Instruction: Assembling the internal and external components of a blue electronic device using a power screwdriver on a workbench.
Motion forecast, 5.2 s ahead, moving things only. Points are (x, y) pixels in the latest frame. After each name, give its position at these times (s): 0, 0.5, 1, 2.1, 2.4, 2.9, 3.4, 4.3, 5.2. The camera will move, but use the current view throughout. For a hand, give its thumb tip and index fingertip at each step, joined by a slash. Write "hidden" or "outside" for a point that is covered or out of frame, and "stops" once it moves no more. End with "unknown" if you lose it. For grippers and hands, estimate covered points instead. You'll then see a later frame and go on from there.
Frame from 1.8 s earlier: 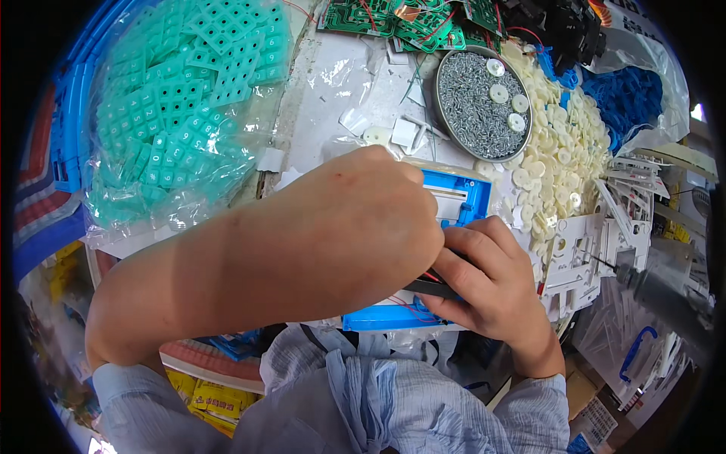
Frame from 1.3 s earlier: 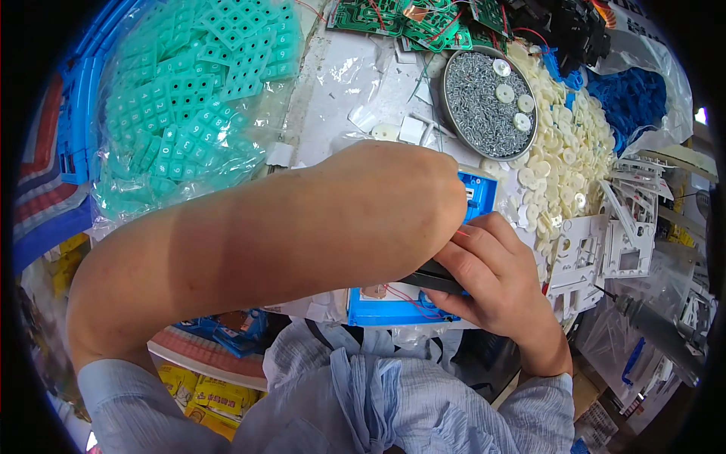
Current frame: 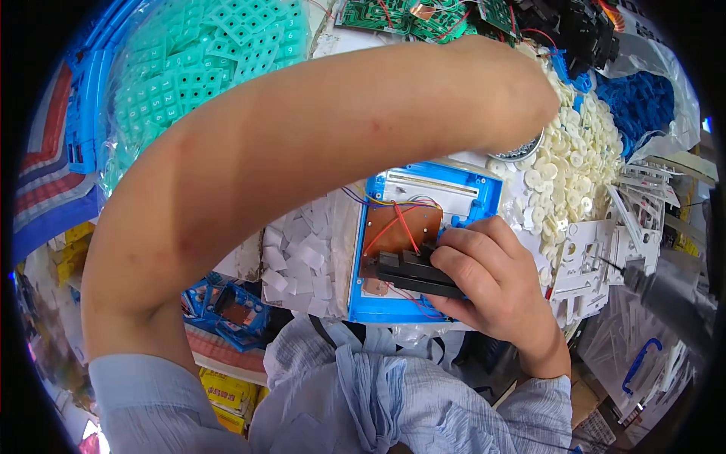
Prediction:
black plastic module with wires: (422, 272) (421, 270) (422, 273) (451, 277) (451, 277) (451, 277) (432, 266) (431, 265) (441, 254)
gray power screwdriver: (669, 304) (669, 304) (669, 304) (662, 306) (616, 399) (578, 426) (574, 406) (524, 411) (687, 287)
left hand: (496, 129)/(488, 114) (429, 230)/(410, 217) (420, 234)/(403, 222) (541, 124)/(531, 115) (428, 275)/(447, 271) (411, 291)/(430, 286) (397, 288)/(410, 245) (400, 283)/(403, 258) (404, 281)/(413, 240)
right hand: (438, 297)/(436, 252) (438, 295)/(438, 250) (439, 296)/(436, 250) (668, 336)/(692, 273) outside/(650, 401) outside/(600, 444) outside/(588, 403) (432, 448)/(511, 389) unknown

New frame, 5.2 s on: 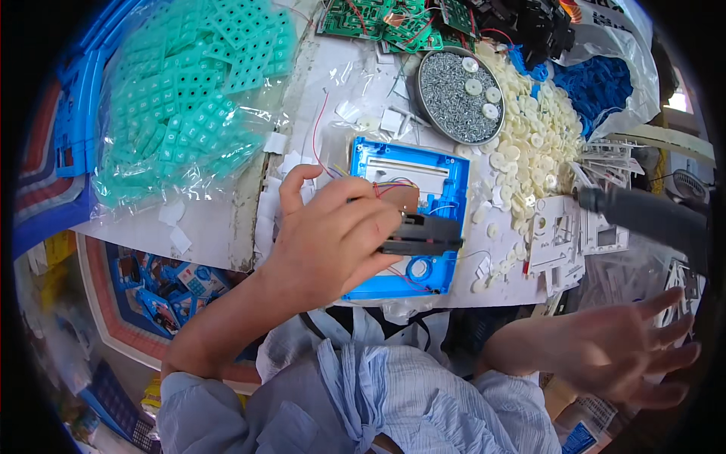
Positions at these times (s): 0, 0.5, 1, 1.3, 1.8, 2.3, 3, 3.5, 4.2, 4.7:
black plastic module with wires: (417, 234) (425, 179) (413, 175) (410, 173) (451, 170) stops
gray power screwdriver: (649, 216) (649, 216) (649, 216) (649, 216) (654, 248) (643, 225) (640, 254) (640, 246) (645, 250) (645, 264)
left hand: (387, 260)/(391, 220) (383, 234)/(375, 160) (374, 228)/(398, 172) (378, 227)/(395, 171) (443, 99)/(443, 89) (476, 118)/(467, 104) (440, 211)/(444, 209) (441, 204)/(444, 202) (441, 202)/(450, 197) (434, 247)/(444, 243)
right hand: (618, 290)/(695, 253) (441, 199)/(440, 164) (442, 198)/(446, 170) (437, 194)/(434, 163) (660, 312)/(682, 166) (629, 232)/(643, 170) (644, 280)/(649, 234) (646, 268)/(649, 221) (654, 274)/(664, 230) (656, 306)/(667, 262)

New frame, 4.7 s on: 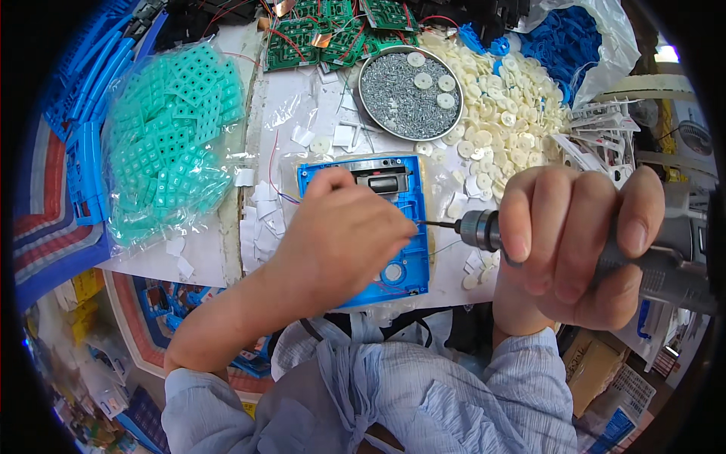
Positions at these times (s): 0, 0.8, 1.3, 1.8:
blue plastic device casing: (369, 229) (369, 229) (369, 229) (350, 292)
black plastic module with wires: (378, 179) (378, 179) (378, 179) (317, 293)
gray power screwdriver: (601, 241) (570, 192) (542, 155) hidden
left hand: (396, 249)/(401, 245) (363, 202)/(375, 179) (366, 200)/(376, 181) (307, 313)/(309, 283)
right hand: (627, 299)/(637, 233) (515, 183)/(518, 126) (407, 138)/(440, 125) unknown

